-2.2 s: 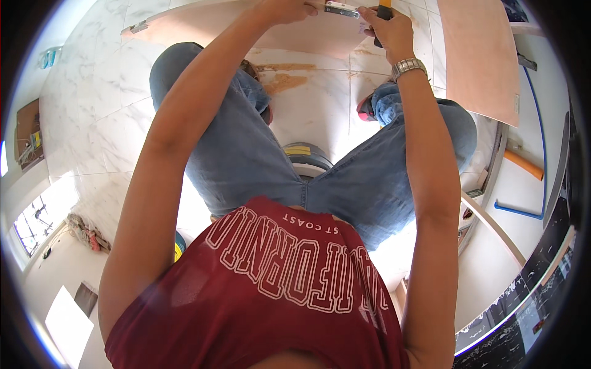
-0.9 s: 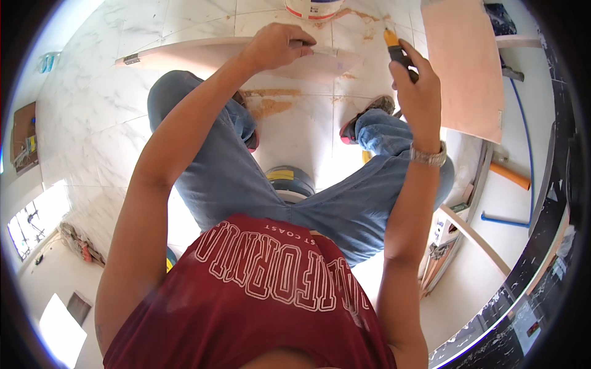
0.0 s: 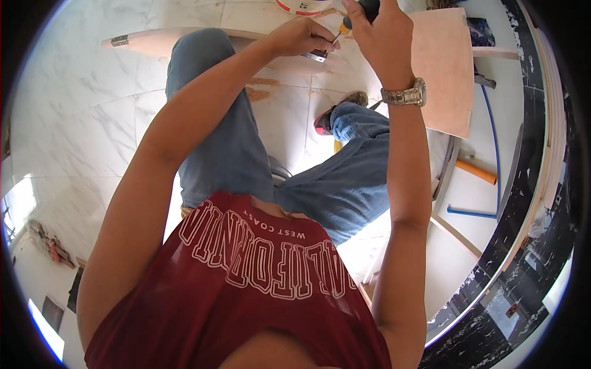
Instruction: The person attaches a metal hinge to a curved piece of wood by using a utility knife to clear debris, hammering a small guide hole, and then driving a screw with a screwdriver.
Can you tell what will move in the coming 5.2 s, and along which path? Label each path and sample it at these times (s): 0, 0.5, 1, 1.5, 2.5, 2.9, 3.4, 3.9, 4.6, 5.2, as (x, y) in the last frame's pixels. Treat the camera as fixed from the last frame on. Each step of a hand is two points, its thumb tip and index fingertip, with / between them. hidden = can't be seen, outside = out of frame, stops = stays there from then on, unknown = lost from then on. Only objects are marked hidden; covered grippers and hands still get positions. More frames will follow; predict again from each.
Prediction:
plywood panel with hinged edge: (242, 41) (241, 39) (246, 39) (252, 42) (264, 51) stops
black and yellow screwdriver: (355, 18) (349, 16) (352, 32) (362, 41) (355, 14) (354, 9) (356, 11) (353, 2) (358, 2) (349, 1)
silver metal hinge: (316, 55) (315, 55) (318, 63) (327, 61) (312, 47) stops
left hand: (329, 47)/(334, 46) (325, 46)/(328, 47) (324, 53)/(327, 53) (327, 66)/(329, 57) (369, 27)/(369, 12) (365, 22)/(367, 10) (354, 22)/(359, 12) (364, 25)/(370, 10) (361, 19)/outside (349, 15)/(359, 8)
right hand: (351, 3)/outside outside outside (355, 17)/(353, 6) outside outside outside outside outside outside

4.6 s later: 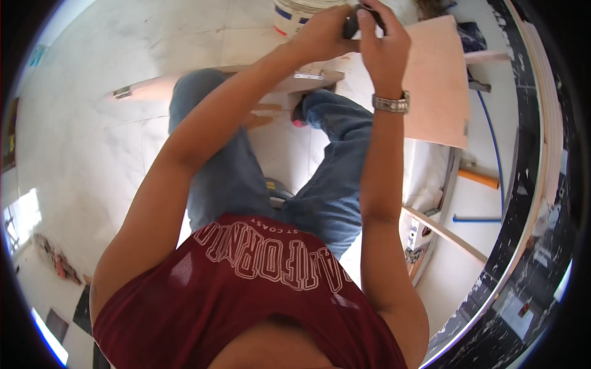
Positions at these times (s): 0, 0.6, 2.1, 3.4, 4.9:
plywood panel with hinged edge: (231, 72) (231, 72) (231, 72) (277, 97) (222, 75)
black and yellow screwdriver: (350, 30) (341, 29) (352, 28) (383, 28) (319, 33)
left hand: (355, 45)/(356, 21) (343, 43)/(351, 34) (361, 43)/(361, 30) (306, 70)/(309, 64) (301, 63)/(303, 63)
right hand: (363, 13)/(362, 0) (360, 10)/(355, 0) (356, 12)/outside (378, 33)/(384, 26) (317, 16)/outside

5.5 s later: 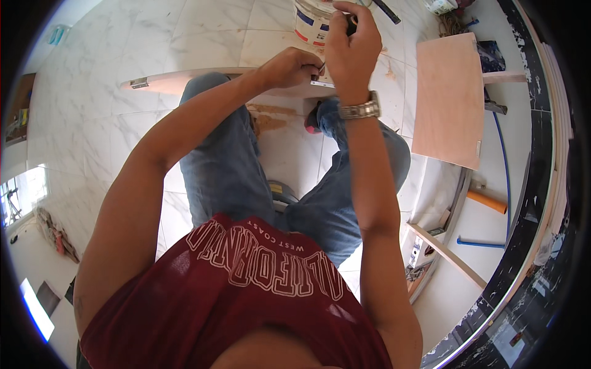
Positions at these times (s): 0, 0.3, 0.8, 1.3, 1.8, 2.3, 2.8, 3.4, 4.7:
black and yellow screwdriver: (345, 30) (330, 50) (335, 45) (334, 37) (337, 38) (340, 37) (347, 36) (335, 34) (343, 27)
left hand: (314, 71)/(320, 71) (321, 76)/(327, 76) (330, 47)/(340, 40) (339, 50)/(334, 31) (349, 51)/(348, 37) (349, 54)/(342, 44) (348, 52)/(344, 37) (349, 50)/(345, 38) (348, 46)/(351, 34)
right hand: (340, 14)/(340, 9) (312, 14)/(305, 15) (337, 18)/(328, 16) (344, 3)/(350, 0) outside outside outside (339, 13)/outside (352, 8)/outside

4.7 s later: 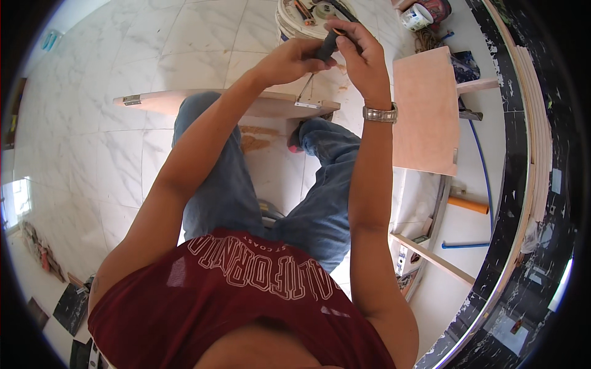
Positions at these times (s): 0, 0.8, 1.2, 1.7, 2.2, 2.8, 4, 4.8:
black and yellow screwdriver: (324, 53) (293, 47) (307, 38) (324, 59) (314, 44) (351, 57) (344, 85) (401, 104)
silver metal hinge: (307, 104) (307, 104) (307, 104) (307, 104) (307, 104) (304, 106) (336, 91) (325, 68)
left hand: (328, 70)/(331, 58) (307, 67)/(311, 60) (305, 70)/(309, 56) (326, 67)/(332, 60) (329, 64)/(320, 50) (297, 100)/(298, 96) (310, 42)/(300, 52) (303, 57)/(305, 62)
right hand: (333, 35)/(333, 24) (308, 42)/(311, 33) (313, 39)/(318, 22) (334, 41)/(328, 16) (312, 43)/(329, 28) (338, 64)/(339, 55) (332, 92)/(340, 95) (404, 115)/(404, 110)

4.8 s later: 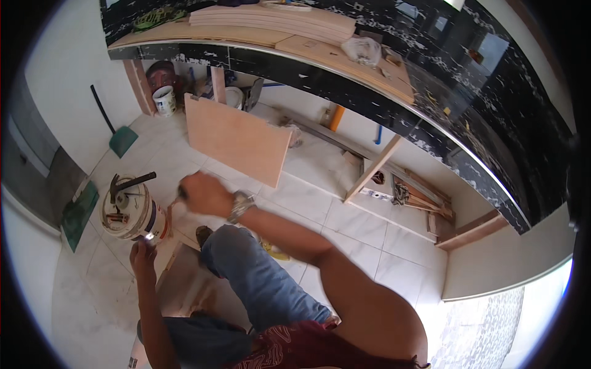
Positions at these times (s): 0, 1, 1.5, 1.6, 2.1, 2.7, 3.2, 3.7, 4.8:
black and yellow screwdriver: (182, 193) (370, 41) (165, 239) (168, 245) (168, 243) (170, 244) (160, 225) (171, 235) (169, 236)
silver metal hinge: (148, 237) (149, 266) (129, 249) (130, 250) (127, 252) (121, 264) (145, 262) (160, 275) hidden
thin yellowish shim strip: hidden (361, 53) (169, 257) (173, 259) (172, 258) (164, 252) (151, 239) (173, 255) (175, 253)
left hand: (140, 245)/(146, 244) (138, 258)/(142, 257) (132, 251)/(134, 249) (131, 252)/(133, 250) (129, 248)/(131, 247) (115, 256)/(124, 253) (148, 244)/(153, 244) (168, 257)/(168, 254) (174, 259)/(172, 254)
right hand: (191, 194)/(189, 190) (360, 47)/(362, 50) (172, 249)/(172, 247) (174, 252)/(174, 250) (173, 250)/(173, 247) (173, 250)/(172, 249) (156, 237)/(155, 233) (175, 245)/(174, 242) (174, 248)/(177, 241)

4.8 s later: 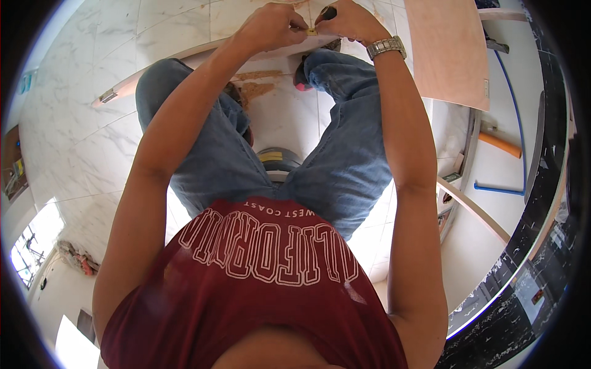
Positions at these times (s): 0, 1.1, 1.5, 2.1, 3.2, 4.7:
plywood panel with hinged edge: (251, 54) (251, 54) (251, 54) (251, 54) (209, 58) (205, 63)
silver metal hinge: hidden (281, 16) (295, 31) (303, 35) (304, 34) (297, 42)
left hand: (303, 35)/(304, 28) (282, 7)/outside (301, 29)/(308, 18) (301, 30)/(301, 26) (304, 38)/(305, 33) (293, 42)/(296, 38)
right hand: (318, 28)/(326, 25) (316, 29)/(323, 25) (311, 27)/(318, 23) (321, 33)/(317, 27) (321, 37)/(317, 30) (311, 27)/(313, 23)

